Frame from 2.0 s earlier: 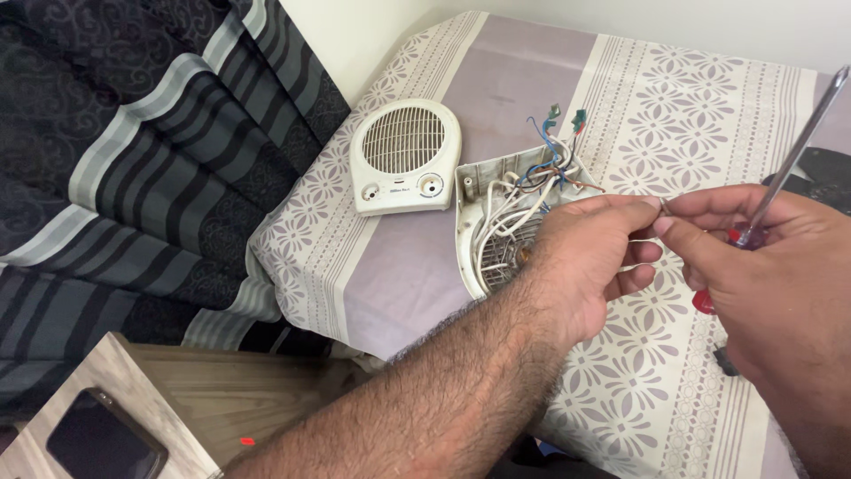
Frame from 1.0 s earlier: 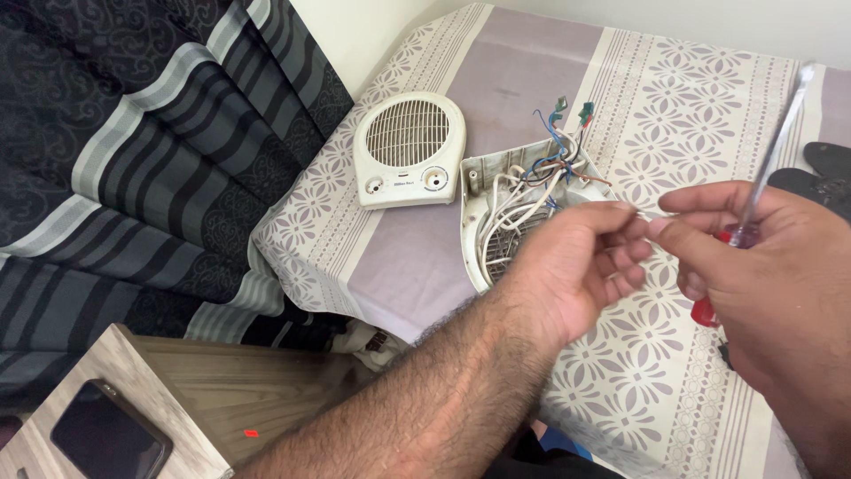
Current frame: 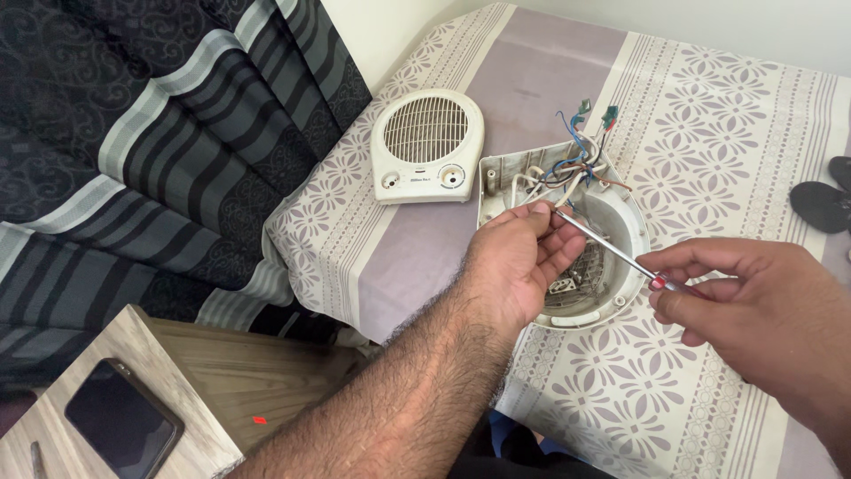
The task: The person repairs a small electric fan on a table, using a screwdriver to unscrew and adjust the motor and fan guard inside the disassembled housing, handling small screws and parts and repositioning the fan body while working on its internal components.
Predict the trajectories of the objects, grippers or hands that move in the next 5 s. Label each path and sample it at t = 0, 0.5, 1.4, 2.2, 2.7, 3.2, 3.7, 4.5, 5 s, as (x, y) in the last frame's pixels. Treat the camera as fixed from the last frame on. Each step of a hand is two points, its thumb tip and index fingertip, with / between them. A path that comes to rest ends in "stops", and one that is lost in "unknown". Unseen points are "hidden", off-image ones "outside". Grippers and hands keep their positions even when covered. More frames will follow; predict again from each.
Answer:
red-handled screwdriver: (649, 275) (644, 292) (599, 340) (602, 322) (593, 292) (602, 273) (612, 296) (590, 299) (651, 330)
small metal screw: (552, 209) (555, 227) (549, 264) hidden hidden hidden hidden hidden hidden
left hand: (544, 206)/(555, 208) (546, 222)/(553, 222) (547, 264)/(547, 263) (559, 262)/(568, 259) (561, 246)/(572, 236) (580, 216)/(584, 214) (607, 211)/(601, 206) (581, 223)/(591, 231) (572, 236)/(578, 231)
right hand: (656, 301)/(645, 267) (648, 309)/(631, 283) (590, 322)/(578, 316) (600, 293)/(579, 295) (597, 272)/(581, 272) (597, 260)/(586, 252) (602, 298)/(591, 289) (577, 302)/(578, 297) (608, 300)/(609, 298)

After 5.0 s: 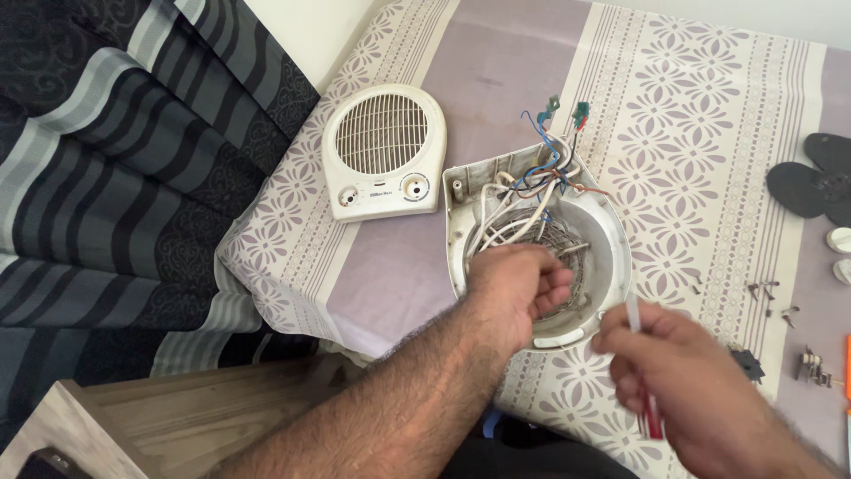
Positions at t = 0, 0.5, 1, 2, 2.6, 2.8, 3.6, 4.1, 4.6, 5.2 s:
red-handled screwdriver: (642, 369) (674, 317) (690, 319) (622, 376) (609, 381) (604, 387) (598, 363) (605, 315) (570, 284) (560, 292)
left hand: (550, 263)/(556, 255) (631, 286)/(638, 282) (653, 296)/(666, 288) (537, 272)/(545, 272) (531, 282)/(547, 278) (532, 285)/(543, 289) (535, 291)/(543, 298) (500, 230)/(488, 217) (498, 220)/(484, 192) (488, 220)/(463, 189)
right hand: (594, 337)/(595, 331) (647, 292)/(631, 290) (664, 304)/(635, 290) (606, 388)/(590, 340) (598, 372)/(578, 328) (592, 363)/(580, 310) (574, 339)/(559, 287) (570, 277)/(557, 254) (546, 256)/(535, 243) (535, 262)/(538, 242)

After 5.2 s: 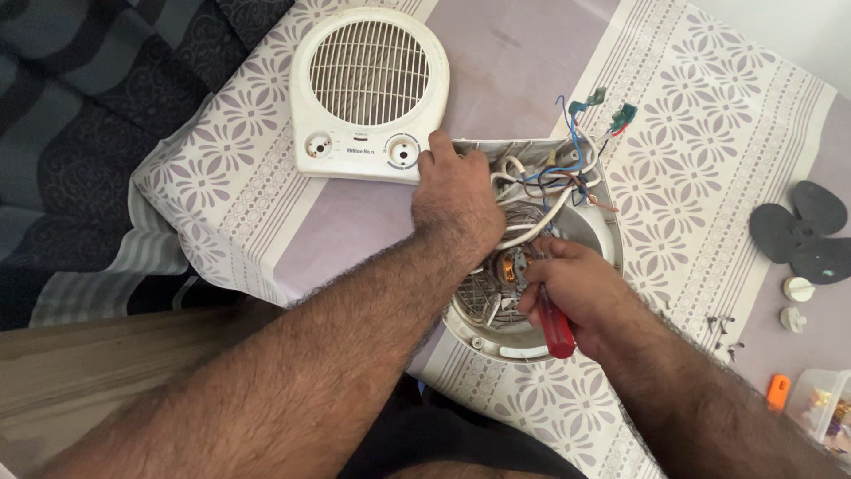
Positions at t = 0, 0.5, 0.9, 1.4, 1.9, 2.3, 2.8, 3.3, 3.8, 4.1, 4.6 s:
red-handled screwdriver: (547, 309) (544, 307) (559, 310) (574, 306) (570, 312) (570, 313) (579, 309) (584, 306) (593, 309) (600, 309) (593, 316)
right hand: (530, 273)/(531, 246) (525, 271)/(528, 246) (535, 271)/(529, 246) (545, 264)/(533, 256) (538, 267)/(528, 253) (539, 265)/(529, 251) (548, 266)/(531, 254) (555, 267)/(533, 254) (558, 268)/(536, 252) (560, 267)/(534, 250) (569, 268)/(544, 257)

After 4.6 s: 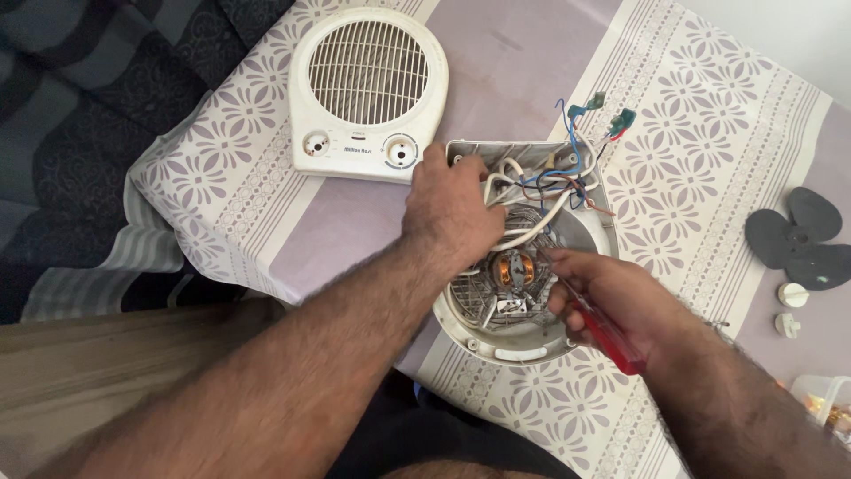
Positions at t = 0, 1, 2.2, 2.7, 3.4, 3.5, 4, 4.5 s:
red-handled screwdriver: (588, 318) (595, 355) (589, 324) (571, 317) (572, 317) (569, 316) (563, 326) (575, 323)
left hand: (497, 215)/(479, 174) (526, 289)/(522, 272) (514, 268)/(504, 273) (514, 263)/(508, 276) (515, 254)/(529, 248) (516, 255)/(529, 246) (525, 271)/(524, 250) (529, 272)/(529, 251)
right hand: (564, 269)/(540, 259) (561, 331)/(567, 287) (558, 294)/(548, 263) (536, 293)/(526, 287) (538, 301)/(516, 273) (539, 303)/(519, 272) (535, 311)/(523, 259) (547, 287)/(532, 267)

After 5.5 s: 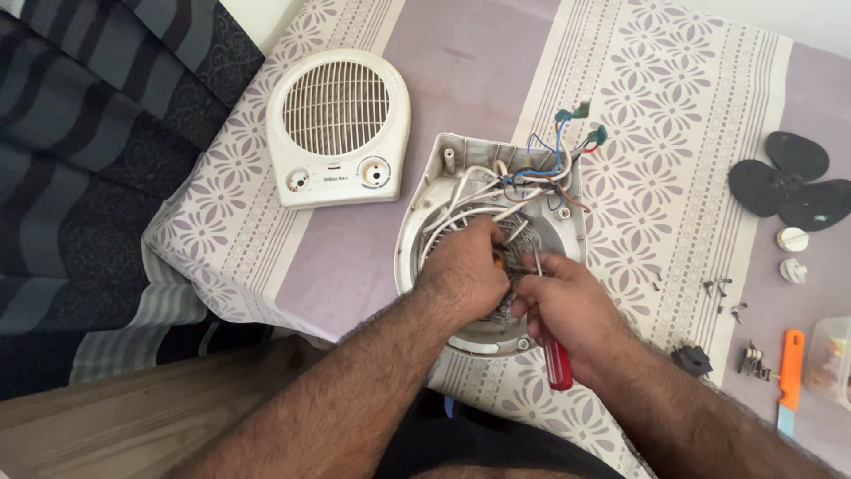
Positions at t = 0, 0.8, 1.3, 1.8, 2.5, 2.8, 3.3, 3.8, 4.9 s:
red-handled screwdriver: (548, 323) (583, 332) (611, 340) (600, 326) hidden hidden hidden (577, 362) (625, 324)
open fan housing with motor and wires: (493, 246) (492, 249) (491, 251) (500, 245) (537, 239) (549, 232) (558, 233) (535, 238) (495, 264)
left hand: (498, 268)/(494, 240) (477, 259)/(485, 241) (419, 254)/(395, 250) (425, 261)/(438, 283) (423, 259)/(445, 291) (429, 257)/(448, 291) (428, 257)/(454, 293) (437, 269)/(454, 291) (430, 288)/(420, 289)
right hand: (523, 289)/(515, 264) (552, 300)/(549, 281) (601, 272)/(590, 286) (576, 280)/(570, 287) (543, 222)/(522, 220) (545, 218)/(525, 216) (558, 215)/(539, 215) (578, 267)/(563, 268) (612, 279)/(606, 276)

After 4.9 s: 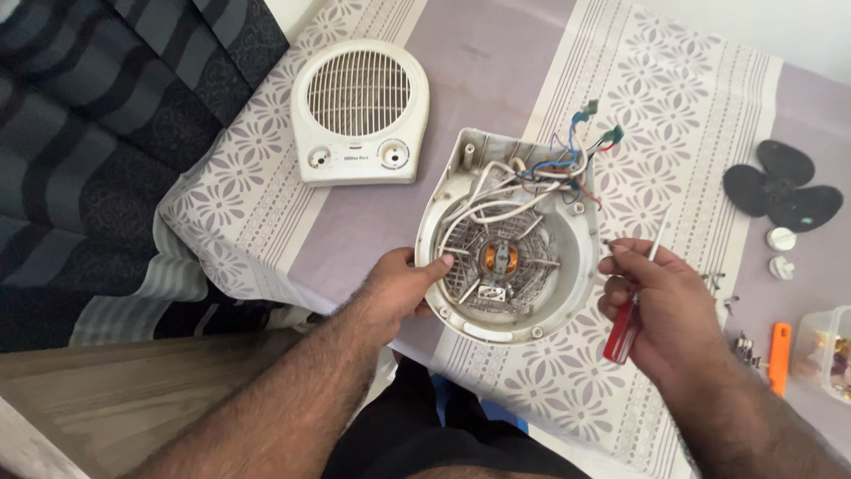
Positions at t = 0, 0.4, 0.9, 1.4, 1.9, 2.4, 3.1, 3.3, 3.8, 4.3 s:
red-handled screwdriver: (633, 293) (610, 270) (656, 290) (616, 312) (630, 300) (622, 300) (629, 321) (629, 327) (617, 321) (624, 299)
small metal screw: (606, 242) (549, 240) (592, 256) (521, 212) (542, 198) (541, 208) (553, 241) (555, 263) (546, 257) (551, 242)
left hand: (448, 258)/(435, 263) (535, 236)/(530, 235) (589, 267)/(587, 266) (518, 214)/(521, 200) (525, 203)/(532, 189) (529, 213)/(537, 197) (543, 242)/(550, 231) (549, 260)/(546, 258) (546, 260)/(541, 248) (547, 247)/(547, 236)
right hand: (622, 251)/(617, 249) (561, 254)/(558, 254) (607, 271)/(602, 249) (595, 327)/(583, 279) (620, 319)/(597, 260) (619, 320)/(593, 265) (618, 337)/(597, 293) (625, 335)/(604, 311) (605, 320)/(574, 304) (612, 279)/(591, 272)

